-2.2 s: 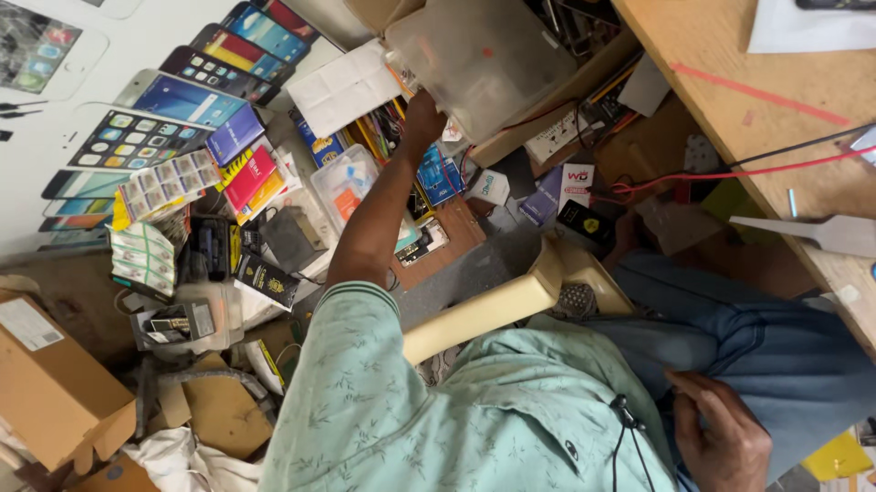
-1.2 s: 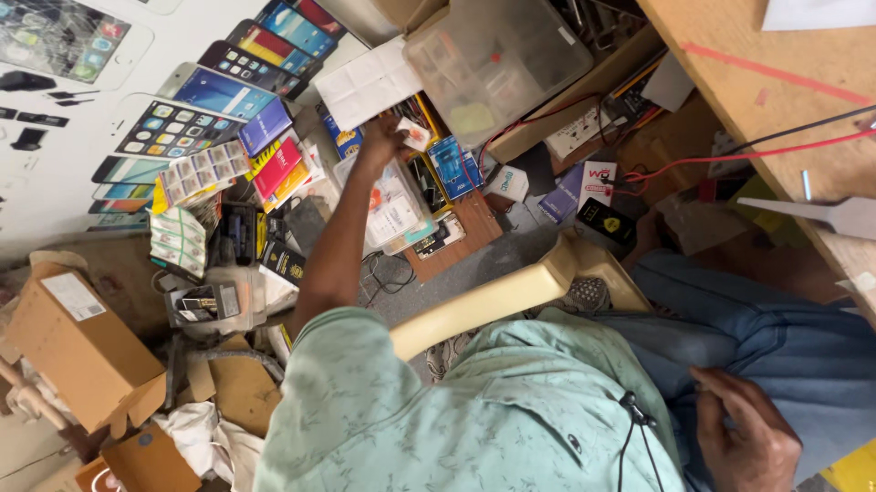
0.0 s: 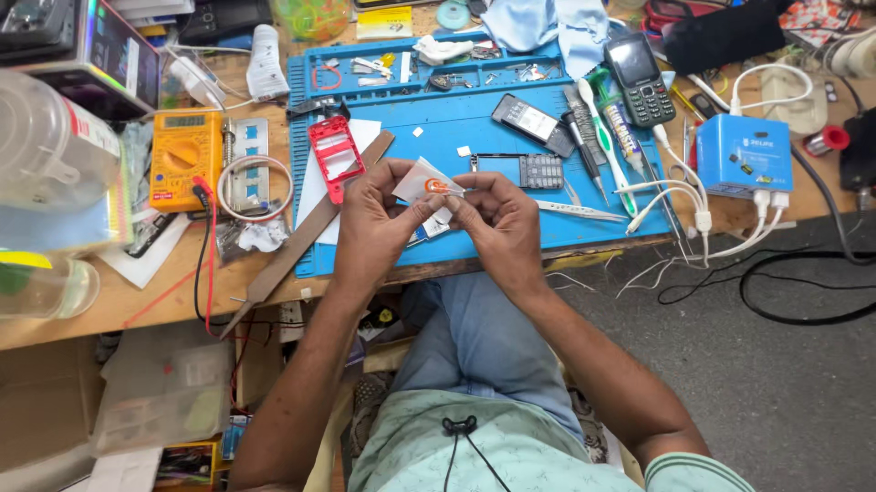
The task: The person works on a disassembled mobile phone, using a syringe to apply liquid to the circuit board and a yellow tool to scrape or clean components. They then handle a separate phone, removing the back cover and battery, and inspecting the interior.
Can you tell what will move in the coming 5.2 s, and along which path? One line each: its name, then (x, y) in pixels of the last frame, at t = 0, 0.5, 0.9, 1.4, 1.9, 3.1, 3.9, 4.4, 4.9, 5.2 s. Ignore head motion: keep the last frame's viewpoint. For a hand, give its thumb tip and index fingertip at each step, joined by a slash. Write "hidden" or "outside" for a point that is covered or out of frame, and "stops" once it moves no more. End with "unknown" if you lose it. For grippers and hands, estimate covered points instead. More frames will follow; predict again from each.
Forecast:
small clear bag with orange wire: (428, 184) (441, 168) (476, 148) (469, 141) (462, 137) (440, 120) (460, 129) (446, 121) stops
left hand: (438, 194)/(428, 183) (442, 185)/(437, 175) (472, 164)/(448, 160) (462, 158)/(460, 142) (457, 150)/(454, 138) (456, 138)/(451, 119) (457, 151)/(454, 136) (449, 141)/(446, 129) (447, 141)/(437, 138) (449, 144)/(434, 124)
right hand: (455, 201)/(454, 182) (469, 185)/(464, 179) (488, 159)/(490, 158) (484, 153)/(489, 153) (486, 146)/(484, 144) (467, 154)/(461, 152) (466, 149)/(469, 152) (474, 146)/(465, 143) (461, 161)/(456, 153) (455, 160)/(454, 157)

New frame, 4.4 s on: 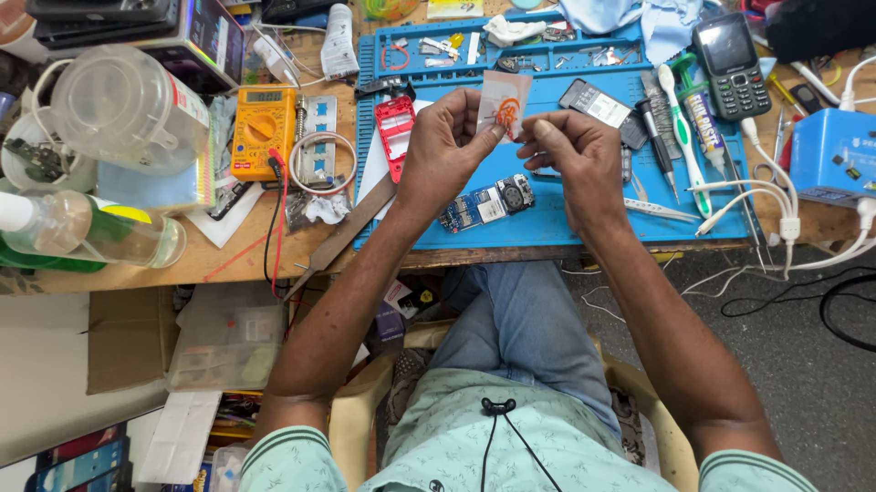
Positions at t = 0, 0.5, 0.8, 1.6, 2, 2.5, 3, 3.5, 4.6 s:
small clear bag with orange wire: (504, 105) (498, 107) (503, 105) (506, 110) (502, 118) (492, 107) (481, 105) (424, 105) (447, 320)
tiny thin wire strand: hidden hidden hidden hidden hidden hidden (522, 136) (504, 151) hidden
left hand: (506, 126)/(504, 113) (503, 127)/(493, 123) (506, 129)/(491, 109) (514, 135)/(499, 114) (512, 135)/(499, 116) (508, 130)/(498, 105) (491, 120)/(485, 102) (429, 123)/(430, 106) (435, 325)/(436, 316)
right hand: (531, 132)/(522, 129) (516, 147)/(511, 139) (510, 146)/(509, 143) (525, 129)/(526, 131) (523, 132)/(525, 131) (516, 145)/(515, 144) (527, 143)/(527, 147) (513, 147)/(515, 137) (464, 311)/(460, 298)

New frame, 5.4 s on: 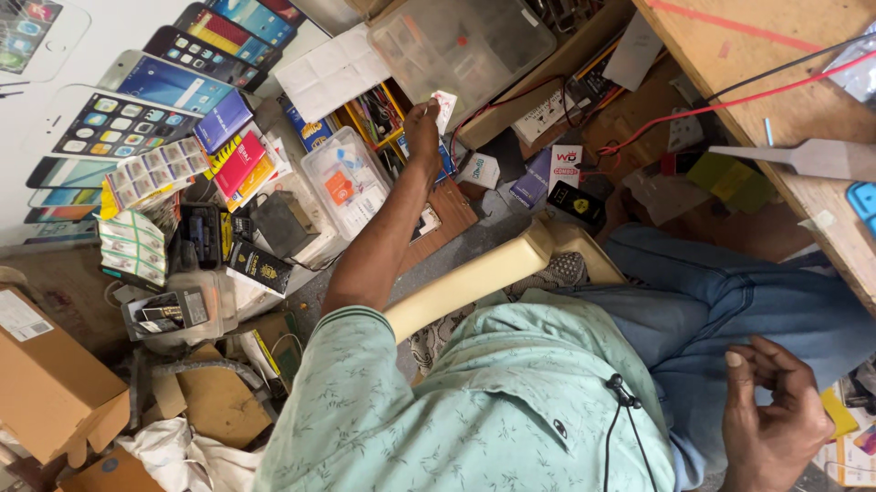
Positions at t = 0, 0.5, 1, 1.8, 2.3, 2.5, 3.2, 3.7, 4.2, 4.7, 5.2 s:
small clear bag with orange wire: (442, 109) (437, 87) (423, 81) hidden hidden hidden hidden hidden hidden hidden hidden
translucent plastic organizer box: (463, 52) (463, 52) (463, 51) (483, 49) stops
left hand: (438, 67)/(446, 73) (435, 42)/(445, 51) (427, 48)/(435, 47) (508, 38)/(501, 41) (838, 202)/(875, 181) (800, 205)/(826, 188) (846, 273)/outside outside outside outside (799, 216)/(826, 204)
right hand: (733, 359)/(754, 354) (726, 357)/(744, 350) (720, 357)/(738, 351) outside outside outside outside outside outside outside outside

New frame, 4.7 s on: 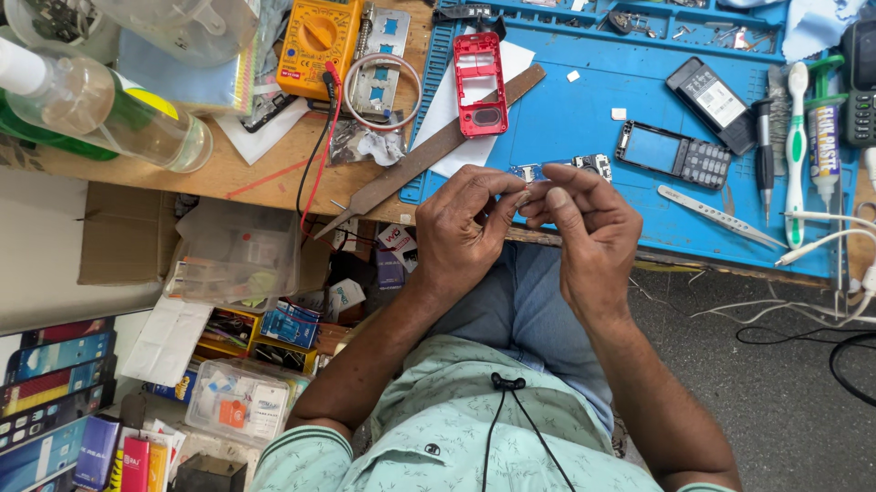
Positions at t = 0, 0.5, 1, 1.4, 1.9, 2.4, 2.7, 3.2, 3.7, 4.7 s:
tiny thin wire strand: (531, 187) hidden hidden hidden (489, 193) (503, 193) stops
flux syringe with green plunger: (824, 133) (808, 124) (798, 118) (737, 142) (640, 180) (633, 176) (632, 175) (636, 178) (639, 177) (667, 177)
left hand: (521, 192)/(518, 183) (470, 205)/(468, 193) (494, 189)/(493, 177) (488, 184)/(481, 177) (486, 197)/(480, 191) (498, 202)/(489, 192) stops
right hand: (554, 194)/(548, 171) (747, 128)/(748, 119) (796, 154)/(821, 132) (790, 177)/(831, 136) (617, 188)/(751, 161) (611, 189)/(720, 165) (610, 191)/(718, 163) (612, 191)/(728, 163) (611, 189)/(725, 162) (631, 188)/(758, 164)

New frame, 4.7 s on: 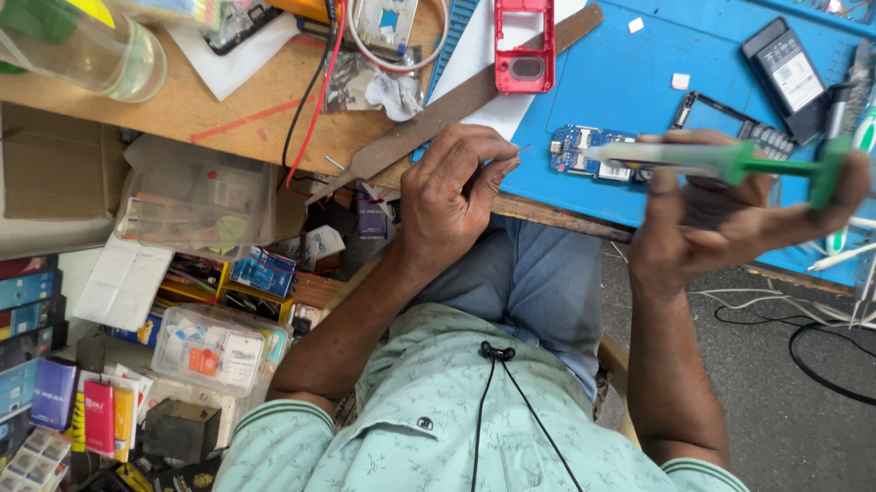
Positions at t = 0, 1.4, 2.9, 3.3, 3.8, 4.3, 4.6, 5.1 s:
tiny thin wire strand: (521, 152) (516, 149) hidden hidden (502, 139) hidden hidden hidden
flux syringe with green plunger: (712, 160) outside stops
yellow-handled soldering tool: hidden hidden hidden (852, 212) (855, 21) outside (739, 118) (736, 186)
black phone front cover with keypad: (735, 124) (735, 124) (735, 124) (735, 124) (735, 124) (735, 124) (711, 143) (759, 87)
silver tweezers: (809, 230) (809, 230) (809, 230) (809, 230) (809, 230) (809, 230) (809, 230) (763, 193)
left hand: (513, 161)/(505, 151) (511, 152)/(507, 146) (474, 132)/(471, 123) (477, 127)/(471, 116) (498, 143)/(491, 135) (500, 147)/(494, 138) (505, 149)/(498, 142) (488, 151)/(486, 139)
right hand: (662, 165)/(824, 158) (597, 208)/(633, 167) outside (803, 213)/(835, 202) (818, 70)/(843, 24) (812, 71)/(852, 31) (680, 175)/(712, 125) (696, 218)/(717, 182)

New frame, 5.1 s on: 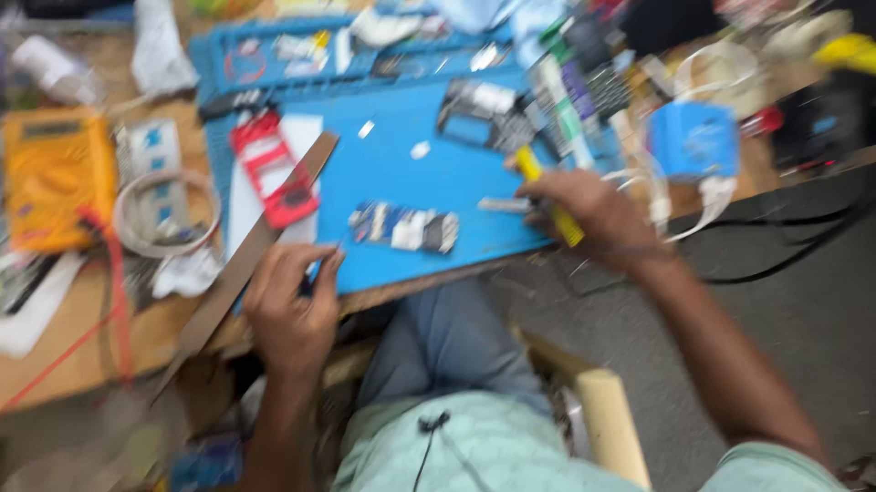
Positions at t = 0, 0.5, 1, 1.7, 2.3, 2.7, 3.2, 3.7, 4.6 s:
yellow-handled soldering tool: (539, 184) (581, 60) (543, 48) (496, 169) (586, 209) (568, 248) (569, 251) (570, 250) (580, 248)
silver tweezers: (509, 205) (553, 168) stops
flat stained metal strip: hidden hidden hidden (462, 181) (502, 192) stops
left hand: (337, 255)/(327, 248) (341, 250)/(331, 246) (340, 248)/(329, 243) (350, 246)/(339, 245) stops
right hand: (531, 220)/(524, 189) (557, 104)/(557, 69) (550, 88)/(532, 59) (500, 182)/(493, 172) (586, 212)/(572, 182) (549, 239)/(555, 231) (548, 242)/(553, 234) (547, 242)/(552, 233) (560, 237)/(564, 230)

